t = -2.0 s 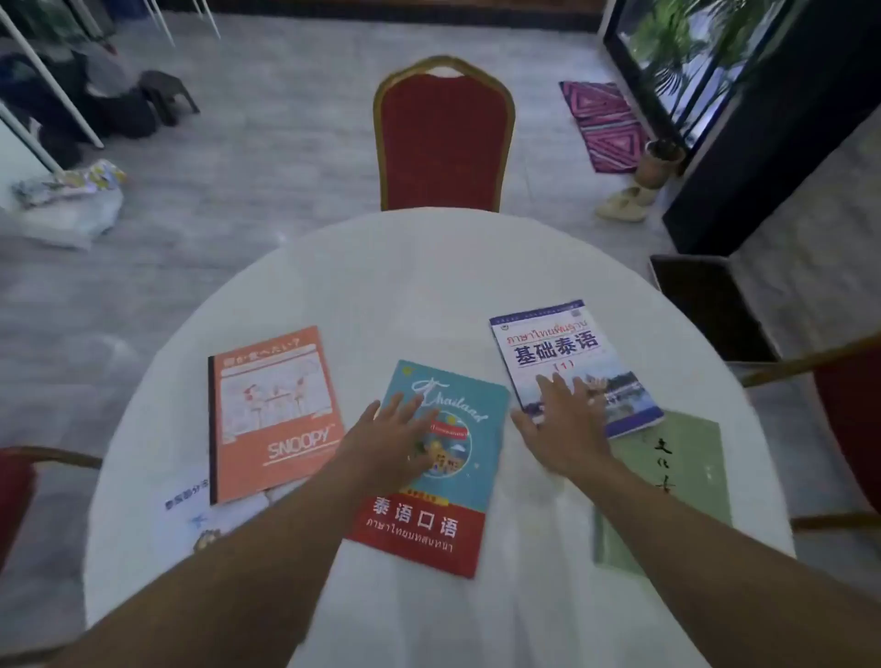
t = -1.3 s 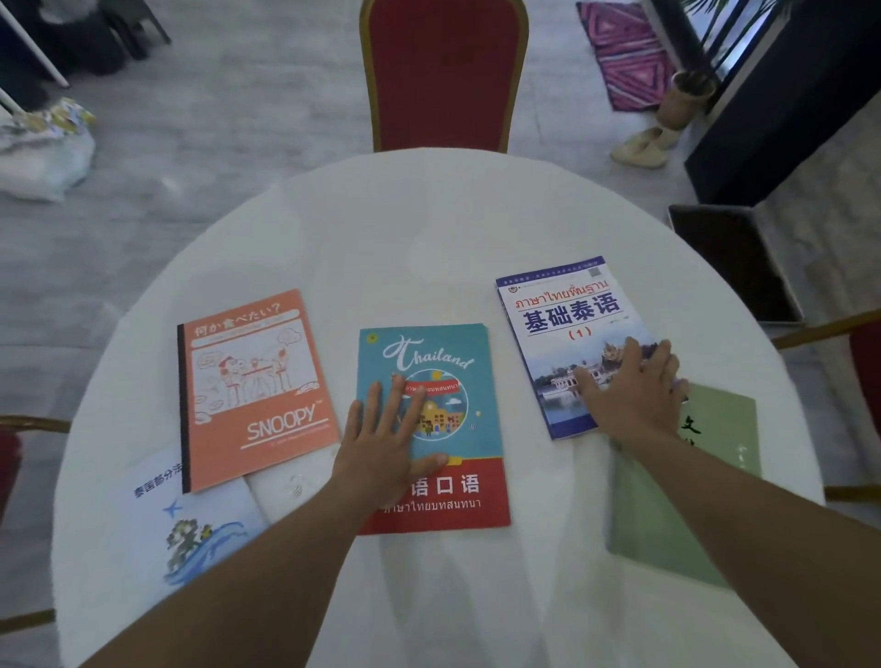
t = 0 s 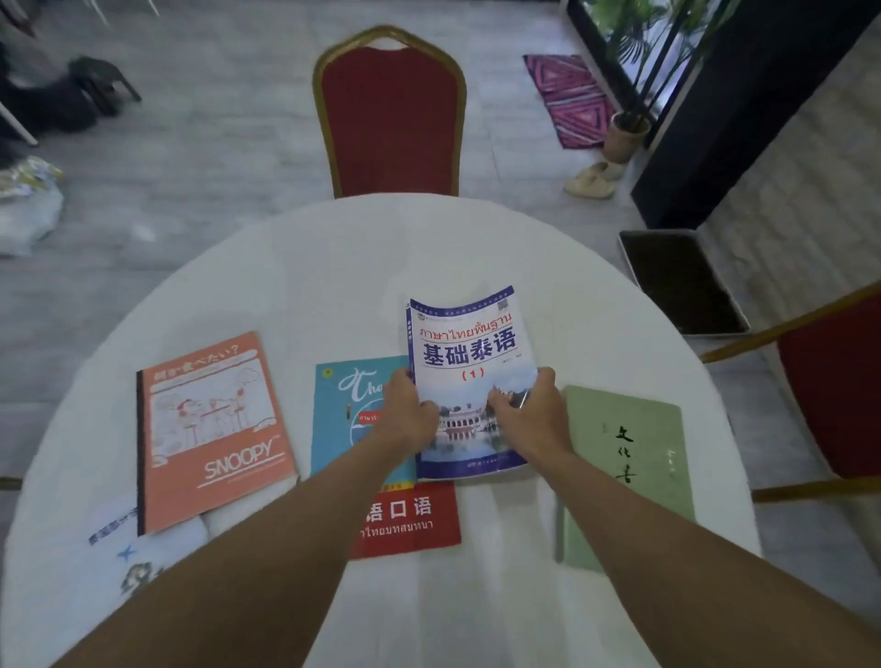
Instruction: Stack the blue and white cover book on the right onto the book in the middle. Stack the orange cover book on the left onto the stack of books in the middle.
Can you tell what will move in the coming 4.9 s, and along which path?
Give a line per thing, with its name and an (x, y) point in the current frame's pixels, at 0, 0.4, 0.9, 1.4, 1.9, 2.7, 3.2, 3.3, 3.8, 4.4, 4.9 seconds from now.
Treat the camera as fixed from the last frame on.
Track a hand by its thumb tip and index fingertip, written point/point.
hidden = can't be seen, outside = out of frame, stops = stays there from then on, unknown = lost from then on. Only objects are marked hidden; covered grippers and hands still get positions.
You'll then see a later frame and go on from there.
blue and white Thai textbook: (472, 384) (393, 456) (384, 452) (383, 453) (384, 454) (383, 453) (383, 453) (388, 455) stops
orange Snoopy notebook: (213, 428) (213, 428) (213, 428) (213, 428) (213, 428) (213, 428) (213, 428) (213, 428) (213, 428) (206, 424) (260, 405)
left hand: (425, 406)/(418, 378) (355, 473)/(328, 450) (326, 455)/(316, 442) (323, 442)/(319, 436) (327, 436)/(318, 435) (337, 453)/(322, 428) (353, 485)/(320, 431) (357, 487)/(324, 434) (296, 454)/(282, 422) (173, 476)/(144, 457) (213, 425)/(203, 424)
right hand: (494, 391)/(522, 382) (407, 469)/(449, 450) (426, 434)/(438, 430) (422, 436)/(432, 434) (428, 439)/(436, 437) (424, 450)/(435, 434) (427, 463)/(438, 445) (433, 465)/(441, 449) (384, 433)/(409, 392) (230, 461)/(279, 421) (302, 414)/(331, 390)

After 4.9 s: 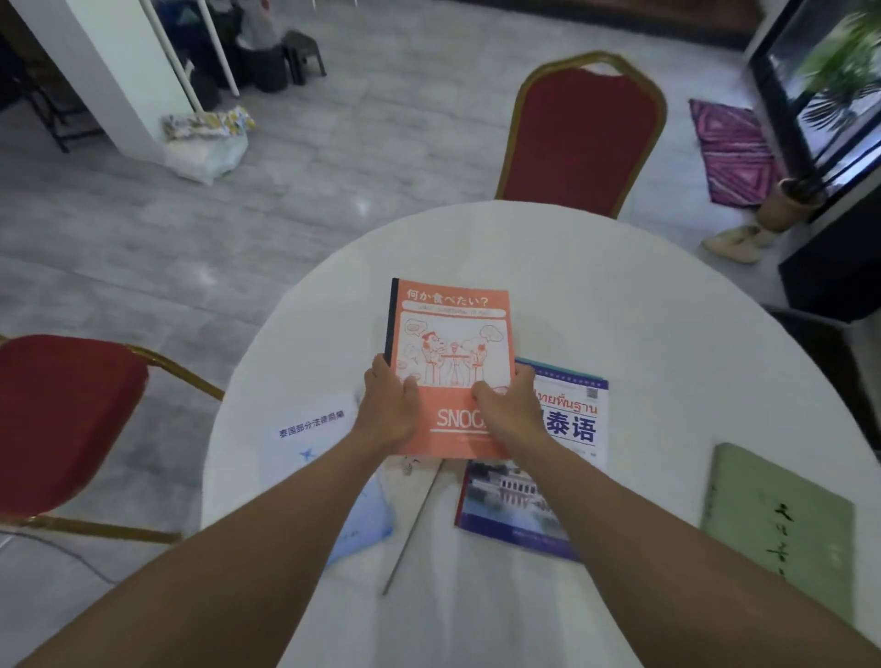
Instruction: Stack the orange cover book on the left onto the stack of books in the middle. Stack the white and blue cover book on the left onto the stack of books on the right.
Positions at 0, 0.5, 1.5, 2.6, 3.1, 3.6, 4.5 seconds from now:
orange Snoopy notebook: (450, 366) (537, 455) (546, 460) stops
white and light blue booklet with airplane: (324, 475) (324, 475) (327, 480) (328, 481) (461, 415) (641, 470) (795, 528)
plain white book with small drawing: (402, 493) (402, 493) (402, 493) (385, 492) (562, 456) (826, 583) (832, 582)
left hand: (411, 371)/(396, 367) (489, 459)/(472, 449) (390, 451)/(366, 427) (299, 484)/(274, 466) (414, 386)/(415, 367) (595, 424)/(590, 403) (739, 469)/(729, 461)
right hand: (480, 385)/(504, 372) (573, 475)/(597, 465) (484, 448)/(501, 417) (414, 455)/(415, 446) (601, 394)/(600, 371) (880, 538)/outside (877, 558)/(873, 550)

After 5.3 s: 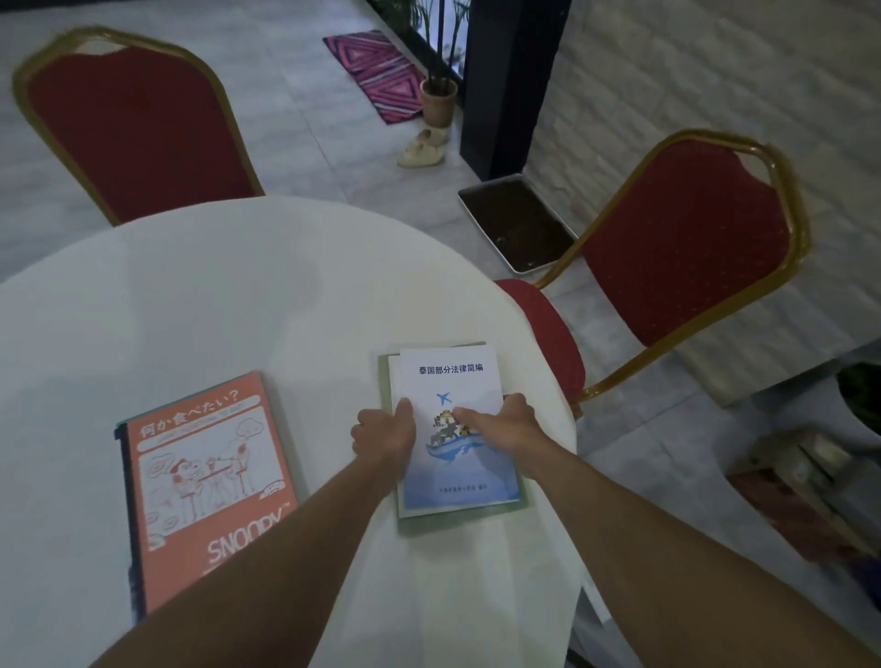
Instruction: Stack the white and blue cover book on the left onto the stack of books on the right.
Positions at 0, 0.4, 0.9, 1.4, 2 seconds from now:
white and light blue booklet with airplane: (456, 427) (358, 421) (221, 482) (208, 492) (204, 488)
green book with calligraphy: (449, 434) (353, 431) (216, 496) (202, 506) (202, 504)
left hand: (399, 400)/(372, 419) (285, 404)/(276, 421) (131, 480)/(145, 490) (126, 488)/(142, 484) (124, 488)/(146, 484)
right hand: (445, 406)/(484, 414) (345, 403)/(389, 388) (218, 463)/(275, 438) (207, 452)/(244, 438) (191, 449)/(252, 424)

